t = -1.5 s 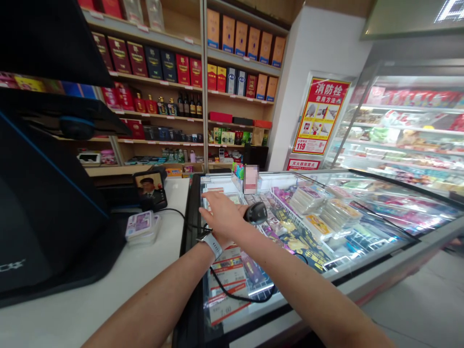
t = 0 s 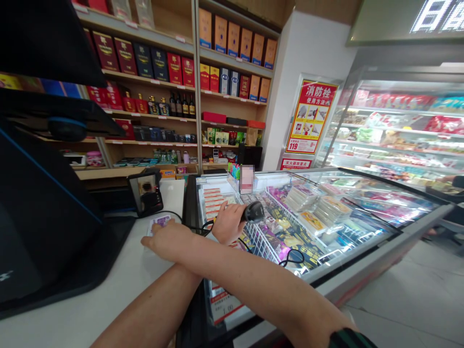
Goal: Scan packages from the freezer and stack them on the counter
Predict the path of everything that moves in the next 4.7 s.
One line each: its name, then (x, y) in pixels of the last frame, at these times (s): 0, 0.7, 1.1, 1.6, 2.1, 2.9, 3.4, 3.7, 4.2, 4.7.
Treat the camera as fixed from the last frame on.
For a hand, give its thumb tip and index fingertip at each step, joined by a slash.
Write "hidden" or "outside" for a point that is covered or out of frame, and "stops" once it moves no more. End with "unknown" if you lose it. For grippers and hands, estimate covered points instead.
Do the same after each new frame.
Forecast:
clear plastic box with purple label: (159, 225) (178, 214) (189, 208) (254, 190) (281, 189) (281, 195) (275, 198) (275, 201) stops
left hand: (243, 220)/(248, 209) (242, 221)/(248, 210) (242, 221)/(248, 210) (240, 218)/(245, 208) (241, 216)/(244, 204) stops
right hand: (154, 244)/(147, 245) (170, 230)/(164, 225) (202, 220)/(191, 206) (262, 204)/(258, 190) (285, 202)/(285, 191) (288, 200)/(290, 193) (281, 203)/(282, 197) (284, 202)/(284, 197) (283, 202)/(279, 200) (281, 202)/(280, 199)

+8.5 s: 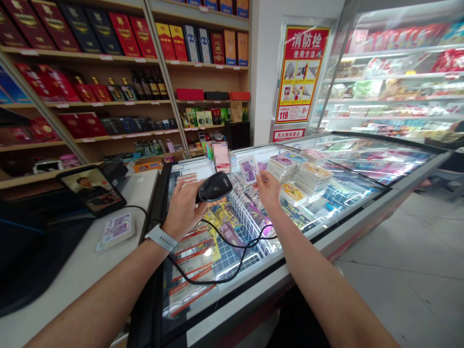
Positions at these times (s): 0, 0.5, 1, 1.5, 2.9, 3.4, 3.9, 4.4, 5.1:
clear plastic box with purple label: (249, 170) (249, 170) (249, 170) (249, 170) (249, 171) (274, 175) (293, 189) stops
right hand: (257, 174)/(257, 172) (257, 175)/(257, 171) (258, 174)/(257, 172) (257, 174)/(257, 172) (257, 175)/(258, 172) (276, 182)/(276, 177) (301, 196)/(298, 188) (296, 198)/(295, 195) (294, 197)/(297, 193)

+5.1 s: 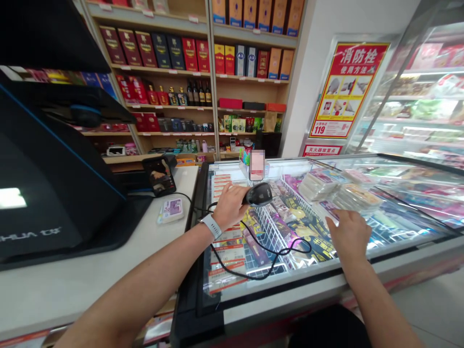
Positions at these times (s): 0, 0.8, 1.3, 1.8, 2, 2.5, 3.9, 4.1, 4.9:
clear plastic box with purple label: (171, 208) (171, 208) (171, 208) (171, 208) (171, 208) (170, 209) (231, 176) (262, 172) (285, 191)
right hand: (331, 216)/(335, 212) (300, 211)/(301, 206) (246, 200)/(244, 195) (179, 209)/(182, 204) (170, 219)/(168, 199) (172, 215)/(163, 216) (236, 187)/(231, 169) (265, 182)/(267, 165) (293, 196)/(287, 192)

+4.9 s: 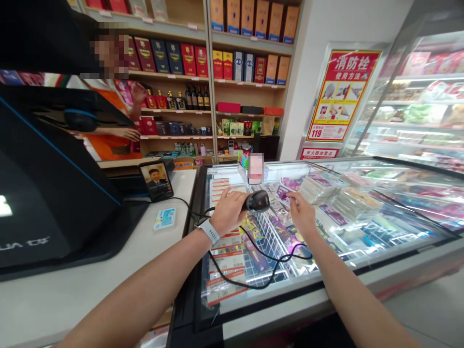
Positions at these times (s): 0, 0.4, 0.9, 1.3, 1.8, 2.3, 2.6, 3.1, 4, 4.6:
right hand: (293, 200)/(287, 196) (290, 204)/(284, 201) (286, 210)/(285, 199) (289, 206)/(286, 200) (295, 200)/(297, 199) (299, 205)/(301, 197) (299, 205)/(299, 199) (295, 203)/(296, 197) (291, 204)/(292, 198) (289, 204)/(290, 199)

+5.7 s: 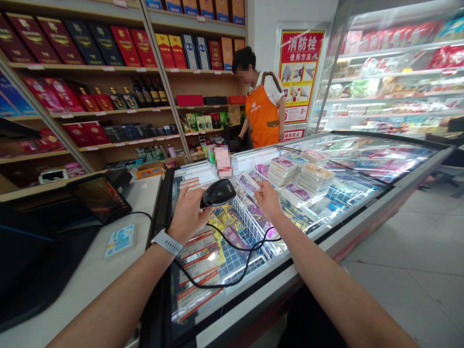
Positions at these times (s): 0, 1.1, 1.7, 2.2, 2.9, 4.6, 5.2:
clear plastic box with purple label: (251, 184) (251, 184) (252, 185) (281, 185) (302, 192) (287, 189) (287, 189)
right hand: (257, 191)/(256, 186) (257, 191)/(257, 186) (258, 191)/(259, 185) (287, 190)/(285, 184) (308, 200)/(304, 194) (153, 222)/(152, 220) (113, 254)/(115, 237)

